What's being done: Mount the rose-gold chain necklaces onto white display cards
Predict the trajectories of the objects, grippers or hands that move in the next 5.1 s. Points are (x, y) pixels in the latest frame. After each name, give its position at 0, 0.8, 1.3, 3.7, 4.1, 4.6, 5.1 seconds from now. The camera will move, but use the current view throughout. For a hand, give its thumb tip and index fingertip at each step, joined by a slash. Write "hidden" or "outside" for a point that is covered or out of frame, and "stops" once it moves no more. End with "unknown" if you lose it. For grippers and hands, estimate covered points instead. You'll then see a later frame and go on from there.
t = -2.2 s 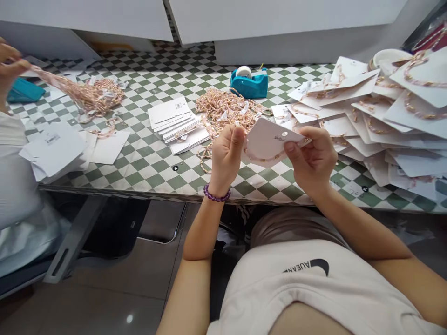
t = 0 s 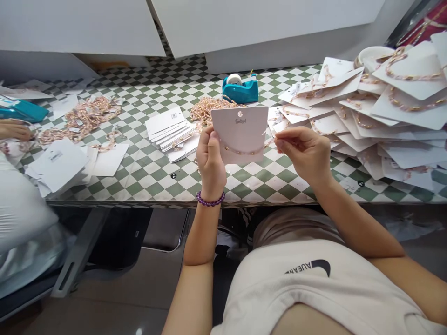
white display card: (240, 135) (250, 140) (250, 141) (259, 169) (262, 177) (247, 180) (232, 153)
rose-gold chain necklace: (244, 153) (250, 156) (251, 156) (253, 194) (253, 192) (253, 189) (261, 179)
left hand: (211, 131)/(221, 126) (221, 133)/(232, 130) (222, 134)/(232, 131) (241, 140)/(246, 144) (285, 213)/(258, 134) (253, 213)/(266, 153) (238, 185)/(253, 148)
right hand: (274, 144)/(273, 137) (276, 140)/(274, 139) (274, 140)/(274, 140) (277, 203)/(280, 154) (271, 206)/(266, 196) (251, 205)/(247, 193) (283, 181)/(281, 186)

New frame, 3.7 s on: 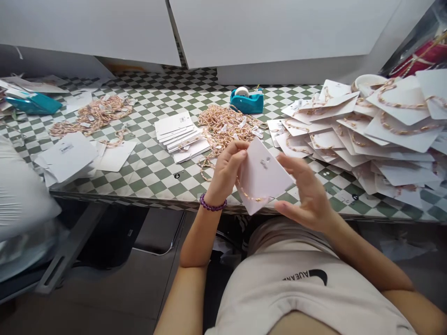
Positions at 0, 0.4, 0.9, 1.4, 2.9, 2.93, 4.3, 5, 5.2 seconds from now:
white display card: (262, 176) (264, 183) (251, 184) (239, 159) (265, 174) (264, 174) (257, 183) (257, 192) (258, 194)
rose-gold chain necklace: (254, 198) (255, 196) (255, 193) (263, 184) (271, 173) (270, 173) (259, 183) (259, 187) (257, 190)
left hand: (247, 148)/(251, 152) (284, 218)/(262, 143) (257, 212)/(269, 161) (245, 187)/(257, 155) (268, 171)/(263, 144) (269, 174)/(262, 143) (245, 171)/(252, 162) (266, 207)/(266, 166) (262, 201)/(260, 181)
right hand: (276, 208)/(282, 163) (271, 210)/(267, 200) (251, 210)/(248, 197) (283, 189)/(281, 193) (270, 162)/(266, 162) (271, 162)/(266, 162) (271, 191)/(268, 186) (269, 199)/(263, 194) (269, 199)/(264, 196)

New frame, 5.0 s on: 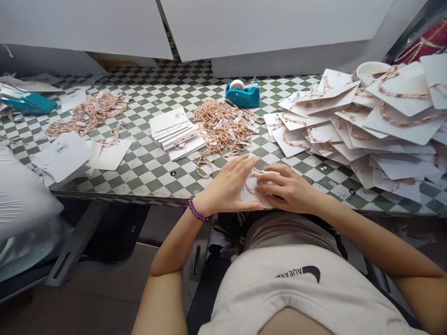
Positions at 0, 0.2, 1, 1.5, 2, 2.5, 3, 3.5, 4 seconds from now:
left hand: (261, 203)/(260, 162) (258, 198)/(256, 178) (255, 193)/(255, 184) (252, 191)/(257, 184) (248, 189)/(250, 190) (249, 189)/(248, 192) (248, 188)/(246, 192) (253, 192)/(253, 186) (251, 187)/(252, 183)

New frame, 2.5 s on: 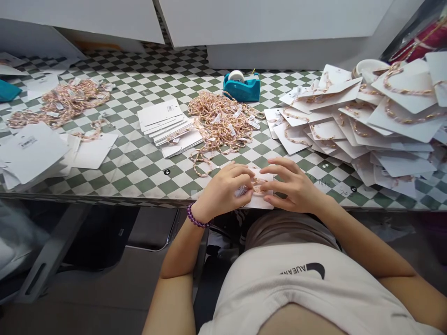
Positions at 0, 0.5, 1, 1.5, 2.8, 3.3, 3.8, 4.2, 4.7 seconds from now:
white display card: (256, 189) (255, 189) (254, 188) (254, 189) (256, 181) stops
rose-gold chain necklace: (257, 187) (256, 187) (257, 187) (257, 184) (260, 178) stops
strip of clear tape: hidden hidden hidden hidden hidden hidden (250, 74) (257, 77) (260, 82)
left hand: (252, 188)/(251, 191) (251, 187)/(249, 191) (257, 190)/(256, 184) (254, 185)/(255, 181) (255, 176)/(253, 175) stops
right hand: (264, 195)/(263, 190) (263, 191)/(262, 188) (264, 192)/(262, 188) (265, 190)/(261, 186) (264, 168)/(260, 167) (246, 85)/(251, 80) (247, 74)/(253, 76) (262, 72)/(263, 71) (264, 81)/(264, 76)

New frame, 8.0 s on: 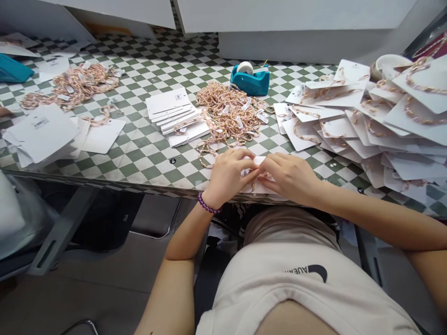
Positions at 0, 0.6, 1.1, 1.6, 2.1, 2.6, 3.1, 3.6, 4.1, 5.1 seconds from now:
left hand: (261, 169)/(256, 172) (256, 168)/(257, 169) (255, 170)/(256, 171) (254, 171)/(255, 173) (257, 173)/(255, 173) (257, 172)/(255, 172) (258, 172)/(255, 172) (258, 170)/(257, 171) (250, 159)/(251, 147) (249, 163)/(253, 157)
right hand: (260, 174)/(263, 174) (259, 170)/(258, 160) (262, 170)/(262, 170) (260, 168)/(262, 168) (261, 167)/(262, 162) (260, 166)/(261, 169) (261, 174)/(259, 171) (259, 173)/(259, 167) (263, 173)/(258, 164) (257, 172)/(259, 159)

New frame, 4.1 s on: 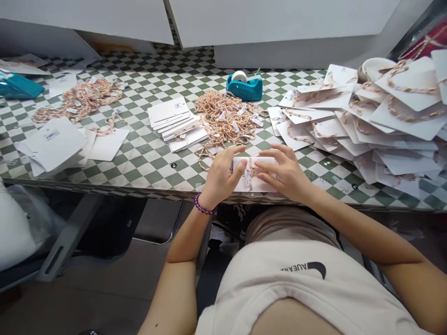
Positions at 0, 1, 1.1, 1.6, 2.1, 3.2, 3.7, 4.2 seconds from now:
white display card: (254, 175) (253, 176) (253, 176) (254, 176) (253, 178) (334, 80) hidden hidden
left hand: (245, 161)/(246, 150) (245, 165)/(249, 159) (245, 164)/(248, 157) (244, 163)/(247, 154) (245, 165)/(248, 155) (242, 163)/(248, 157) (225, 161)/(234, 161) (174, 145)/(185, 143)
right hand: (259, 174)/(255, 166) (254, 174)/(255, 161) (255, 173)/(254, 165) (256, 173)/(260, 170) (259, 175)/(252, 159) (322, 88)/(335, 80) (201, 128)/(202, 126) unknown

